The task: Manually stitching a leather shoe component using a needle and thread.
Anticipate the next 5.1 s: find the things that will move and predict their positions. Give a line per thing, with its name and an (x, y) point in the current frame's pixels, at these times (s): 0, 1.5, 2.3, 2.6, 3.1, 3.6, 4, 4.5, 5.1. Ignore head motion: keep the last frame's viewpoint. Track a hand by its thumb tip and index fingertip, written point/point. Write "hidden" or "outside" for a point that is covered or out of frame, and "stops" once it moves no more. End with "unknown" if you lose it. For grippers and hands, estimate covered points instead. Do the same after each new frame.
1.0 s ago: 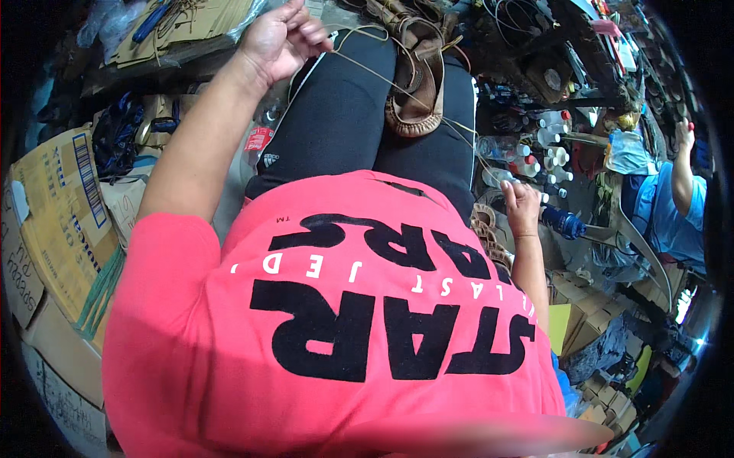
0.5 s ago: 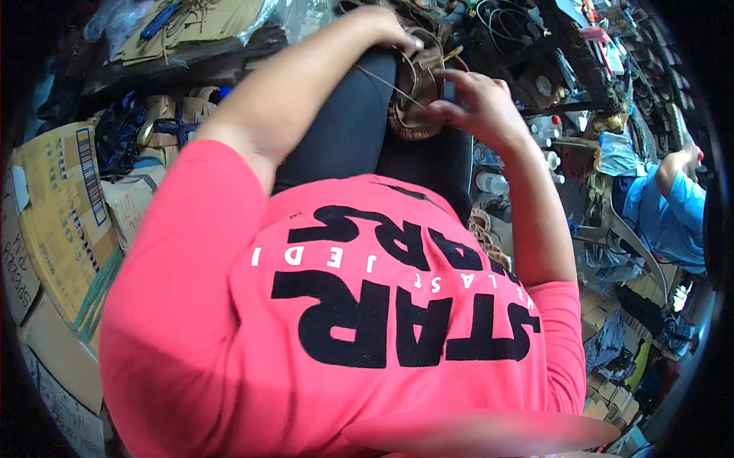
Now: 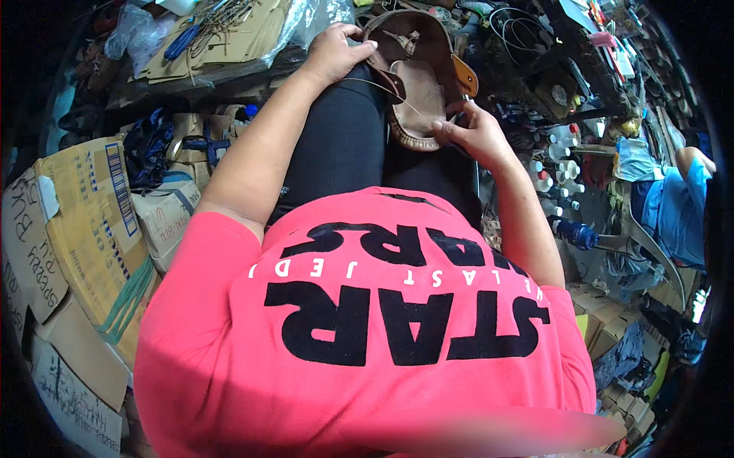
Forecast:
brown leather shoe upper: (415, 80) (447, 102) (446, 107) (445, 108) (444, 107) (444, 103) (442, 103) (452, 101) (456, 101)
tan stitching thread: (396, 96) (400, 160) (397, 160) (396, 160) (395, 161) (394, 161) (395, 161) (441, 136) (440, 138)
metal sewing needle: hidden (477, 154) (473, 139) (471, 137) (470, 136) (470, 136) (464, 137) stops
metal sewing needle: hidden hidden (463, 117) (463, 115) (462, 114) (459, 118) (458, 118) (441, 133) (449, 131)
left hand: (375, 47)/(362, 36) (468, 132)/(461, 118) (456, 125)/(468, 127) (456, 126)/(468, 128) (458, 127)/(468, 129) (450, 134)/(465, 130) (447, 132)/(461, 128) (422, 135)/(430, 131) (427, 122)/(440, 123)
right hand: (439, 126)/(450, 114) (479, 164)/(491, 172) (491, 153)/(483, 142) (489, 148)/(481, 137) (485, 146)/(477, 135) (486, 150)/(474, 137) (470, 145)/(467, 137) (479, 159)/(467, 142) (486, 149)/(467, 136)

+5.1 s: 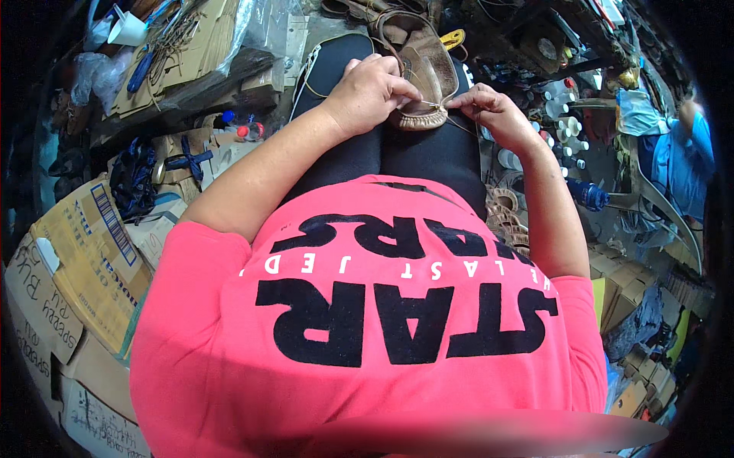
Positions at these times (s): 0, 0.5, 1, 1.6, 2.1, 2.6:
tan stitching thread: (420, 112) (420, 111) (422, 112) (440, 108) (447, 114) (455, 103)
metal sewing needle: (443, 106) (444, 107) (445, 106) (445, 106) (462, 107) (481, 87)
metal sewing needle: (428, 103) (431, 104) (430, 104) (433, 104) (454, 109) hidden
left hand: (403, 97)/(416, 96) (409, 100)/(421, 98) (404, 106)/(416, 101) (422, 104)/(422, 96) (415, 100)/(416, 92) (419, 105)/(420, 103)
right hand: (474, 116)/(450, 106) (468, 117)/(449, 106) (460, 120)/(448, 103) (448, 110)/(442, 102) (461, 117)/(465, 110) (486, 87)/(487, 79)

